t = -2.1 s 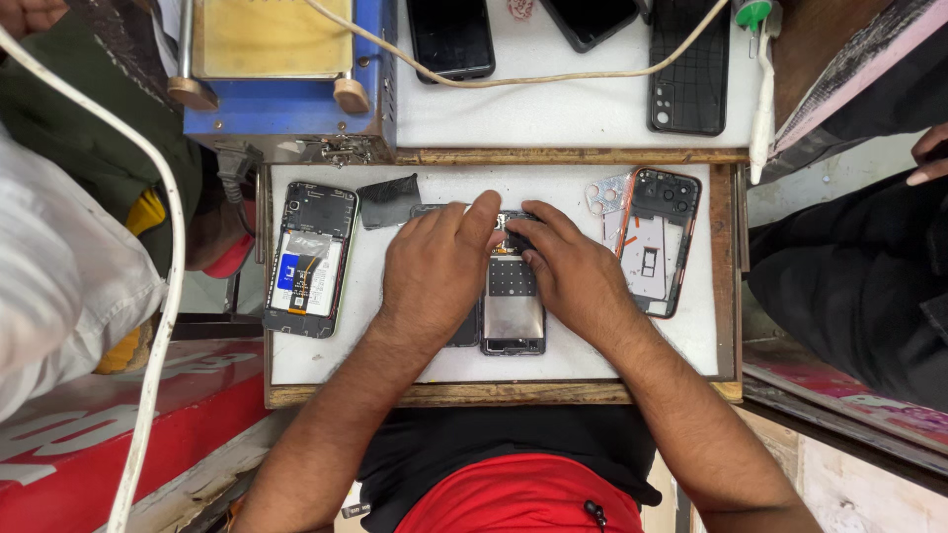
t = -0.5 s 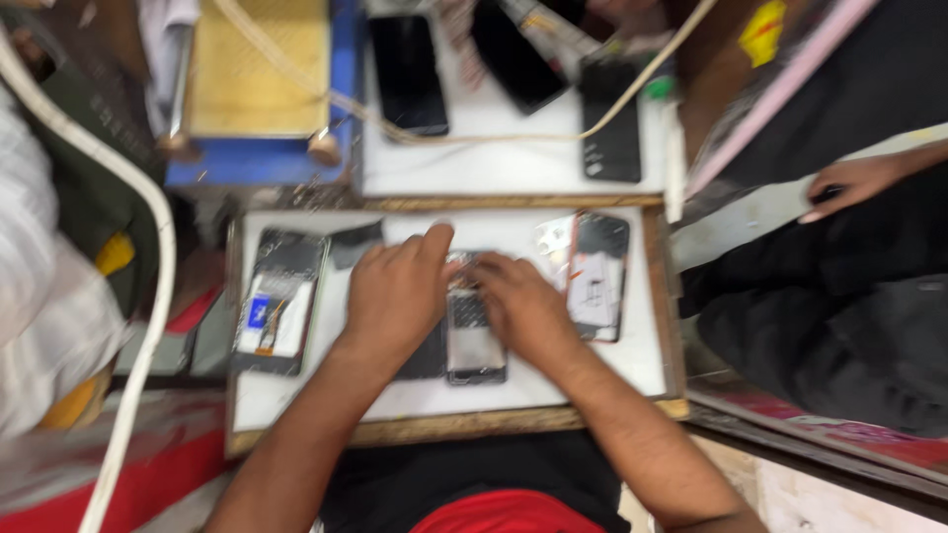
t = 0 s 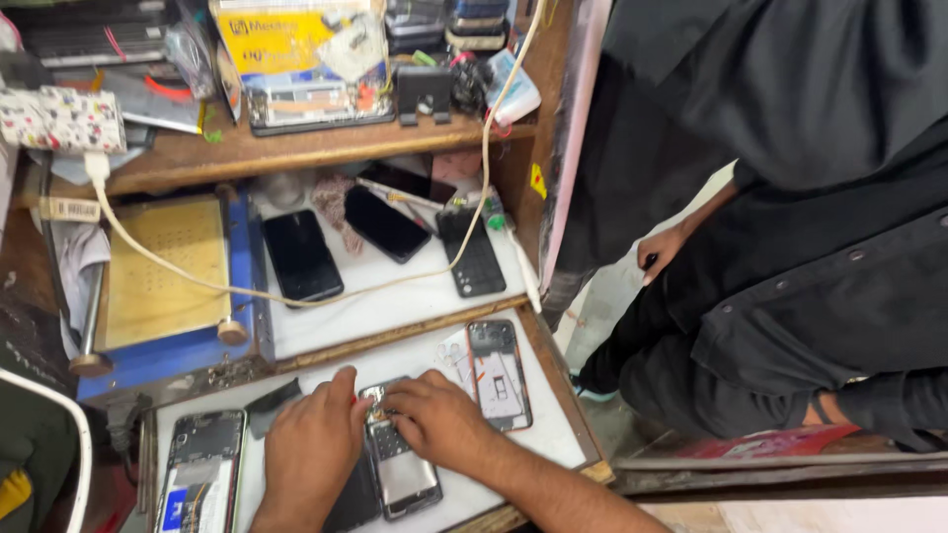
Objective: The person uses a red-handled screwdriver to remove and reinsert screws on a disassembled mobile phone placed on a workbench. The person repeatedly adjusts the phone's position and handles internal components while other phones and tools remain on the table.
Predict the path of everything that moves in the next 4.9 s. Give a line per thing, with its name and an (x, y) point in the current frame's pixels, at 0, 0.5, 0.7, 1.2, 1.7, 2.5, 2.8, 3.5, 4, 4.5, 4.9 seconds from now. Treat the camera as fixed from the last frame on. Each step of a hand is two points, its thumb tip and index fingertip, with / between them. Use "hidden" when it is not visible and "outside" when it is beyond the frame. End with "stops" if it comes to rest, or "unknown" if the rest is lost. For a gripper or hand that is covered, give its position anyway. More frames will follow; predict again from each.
red-handled screwdriver: (360, 403) (338, 392) (339, 404) (297, 410) (287, 403) (292, 398) (338, 390) (339, 391) (346, 397) (337, 386) (321, 387)
left hand: (364, 413)/(355, 385) (356, 404)/(342, 369) (352, 407)/(338, 372) (321, 406)/(273, 370) (309, 399)/(251, 368) (316, 394)/(261, 366) (357, 393)/(322, 357) (358, 391)/(328, 358) (366, 398)/(344, 371) (355, 392)/(341, 364) (350, 375)/(337, 347)
right hand: (400, 427)/(385, 408) (392, 425)/(380, 405) (391, 426)/(381, 403) (389, 424)/(378, 406) (385, 421)/(380, 415) (366, 421)/(381, 410) (401, 402)/(390, 374) (408, 399)/(393, 374) (415, 409)/(396, 380) (409, 413)/(392, 383) (399, 412)/(381, 384)

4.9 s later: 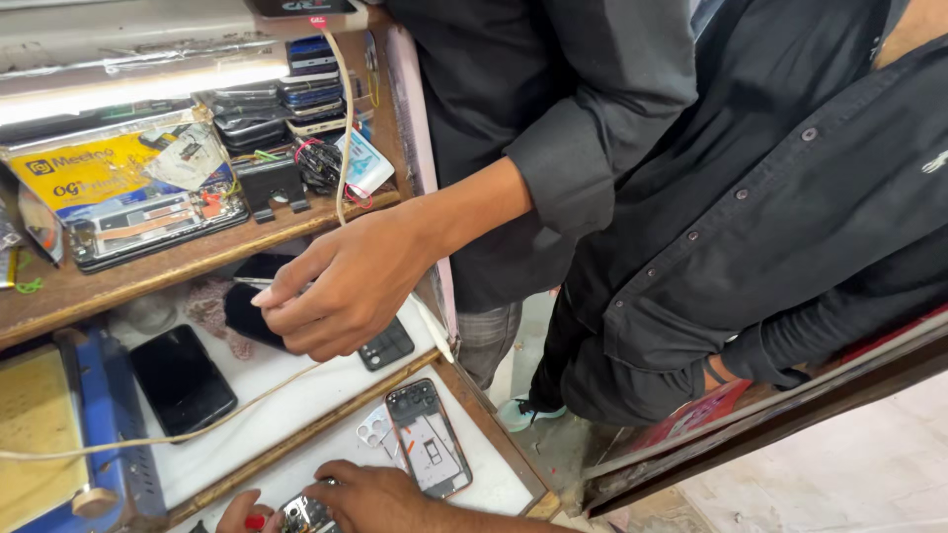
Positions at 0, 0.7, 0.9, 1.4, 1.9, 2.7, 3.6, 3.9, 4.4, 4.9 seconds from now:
red-handled screwdriver: (255, 521) (256, 527) (256, 528) (257, 532) outside outside (277, 522) (268, 528) outside (261, 526)
left hand: (286, 494)/(262, 470) (290, 494)/(270, 471) (288, 494)/(268, 471) (278, 499)/(258, 477) outside/(237, 515) outside/(233, 513) (281, 522)/(268, 495) (289, 521)/(280, 495) (275, 509)/(256, 492) (259, 516)/(238, 495)
right hand: (337, 521)/(309, 499) (339, 518)/(313, 495) (340, 524)/(311, 499) (334, 525)/(308, 500) (346, 522)/(314, 501) (333, 511)/(313, 493) (340, 506)/(317, 491) (348, 502)/(319, 486) (326, 525)/(303, 509) (333, 519)/(308, 500)

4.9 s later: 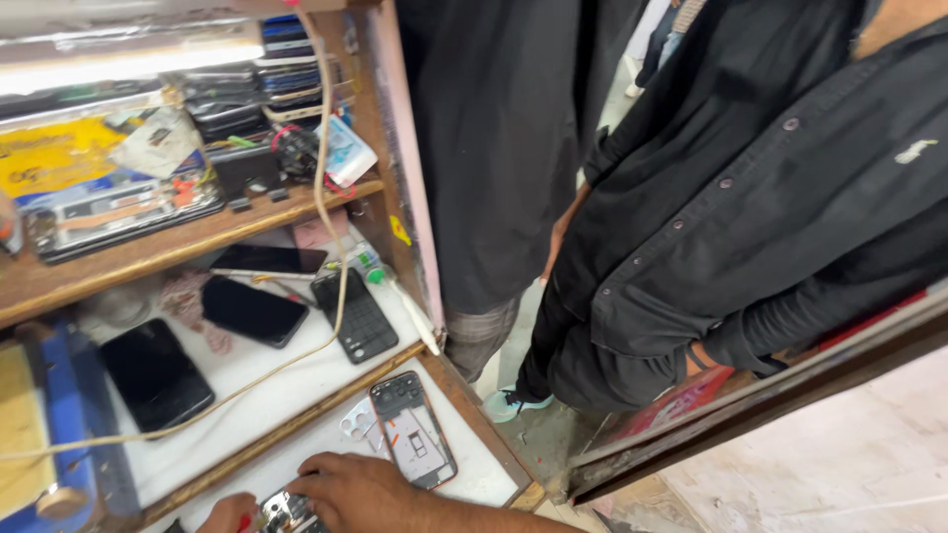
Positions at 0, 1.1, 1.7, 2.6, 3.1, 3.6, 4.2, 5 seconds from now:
left hand: (242, 513)/(221, 491) (273, 499)/(251, 493) (272, 505)/(247, 502) (269, 516)/(241, 499) (276, 522)/(233, 498) (261, 518)/(250, 485) (249, 503)/(239, 467) (259, 485)/(247, 445)
right hand: (318, 512)/(293, 494) (322, 509)/(300, 498) (321, 518)/(305, 505) (315, 511)/(300, 497) (322, 518)/(303, 503) (315, 521)/(300, 509) (319, 519)/(293, 517) (314, 522)/(298, 523)

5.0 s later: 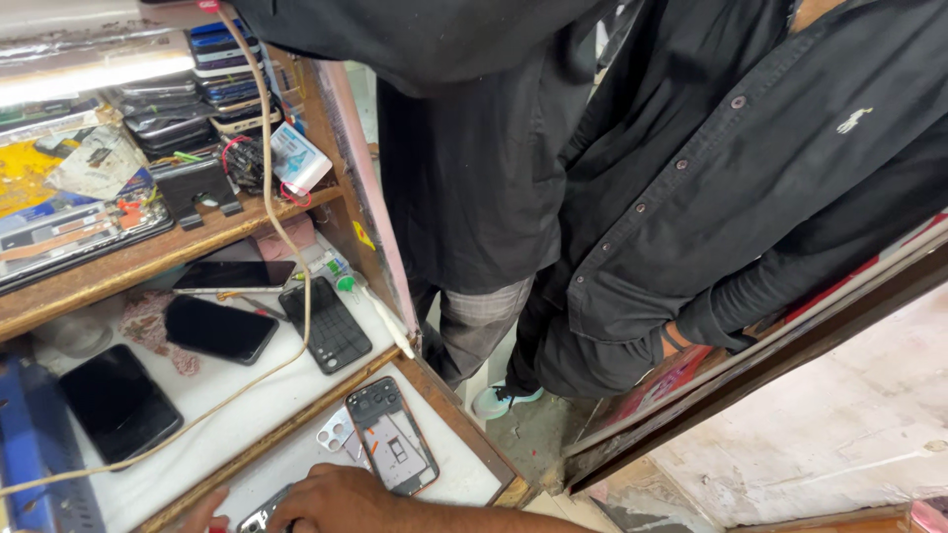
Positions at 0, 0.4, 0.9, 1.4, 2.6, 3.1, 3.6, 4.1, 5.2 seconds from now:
red-handled screwdriver: (218, 526) (216, 528) (231, 525) hidden hidden outside outside outside hidden
left hand: (246, 497)/(232, 457) (247, 498)/(235, 457) (259, 495)/(247, 460) (250, 492)/(242, 459) (230, 460)/(219, 433) outside outside outside unknown
right hand: (300, 530)/(283, 532) (299, 527)/(280, 529) (308, 517)/(285, 520) (268, 521)/(255, 502) (289, 491)/(286, 490) (340, 476)/(316, 483) (315, 470)/(300, 473) outside (199, 147)/(200, 143)

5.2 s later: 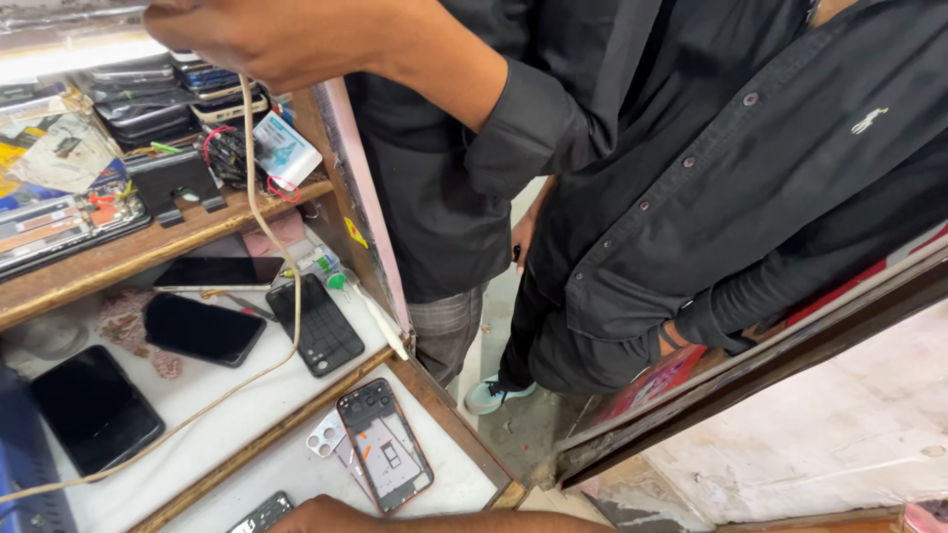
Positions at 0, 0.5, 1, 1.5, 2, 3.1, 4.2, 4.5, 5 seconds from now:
right hand: (194, 152)/(194, 147) (250, 163)/(249, 160) outside (310, 511)/(300, 499) (303, 523)/(296, 511) outside outside/(292, 532) outside (305, 524)/(292, 514)

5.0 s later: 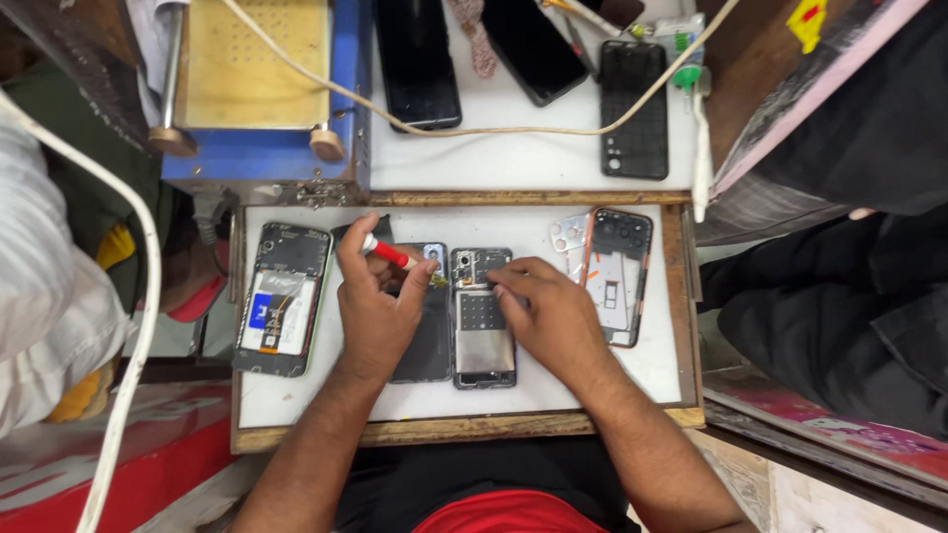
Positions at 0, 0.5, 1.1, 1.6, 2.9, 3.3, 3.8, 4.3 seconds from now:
red-handled screwdriver: (397, 258) (402, 249) (394, 252) (404, 240) (409, 249) (423, 256) (430, 253) (436, 252)
left hand: (429, 264)/(375, 217) (415, 267)/(397, 227) (399, 268)/(396, 259) (419, 252)/(382, 190) (431, 252)/(403, 204) (444, 260)/(420, 221) (452, 259)/(424, 223) (458, 256)/(432, 224)
right hand: (499, 293)/(491, 274) (533, 279)/(523, 264) (527, 275)/(516, 260) (544, 263)/(538, 235) (505, 296)/(495, 267) (506, 290)/(497, 265) (498, 296)/(490, 280) (494, 299)/(486, 282)

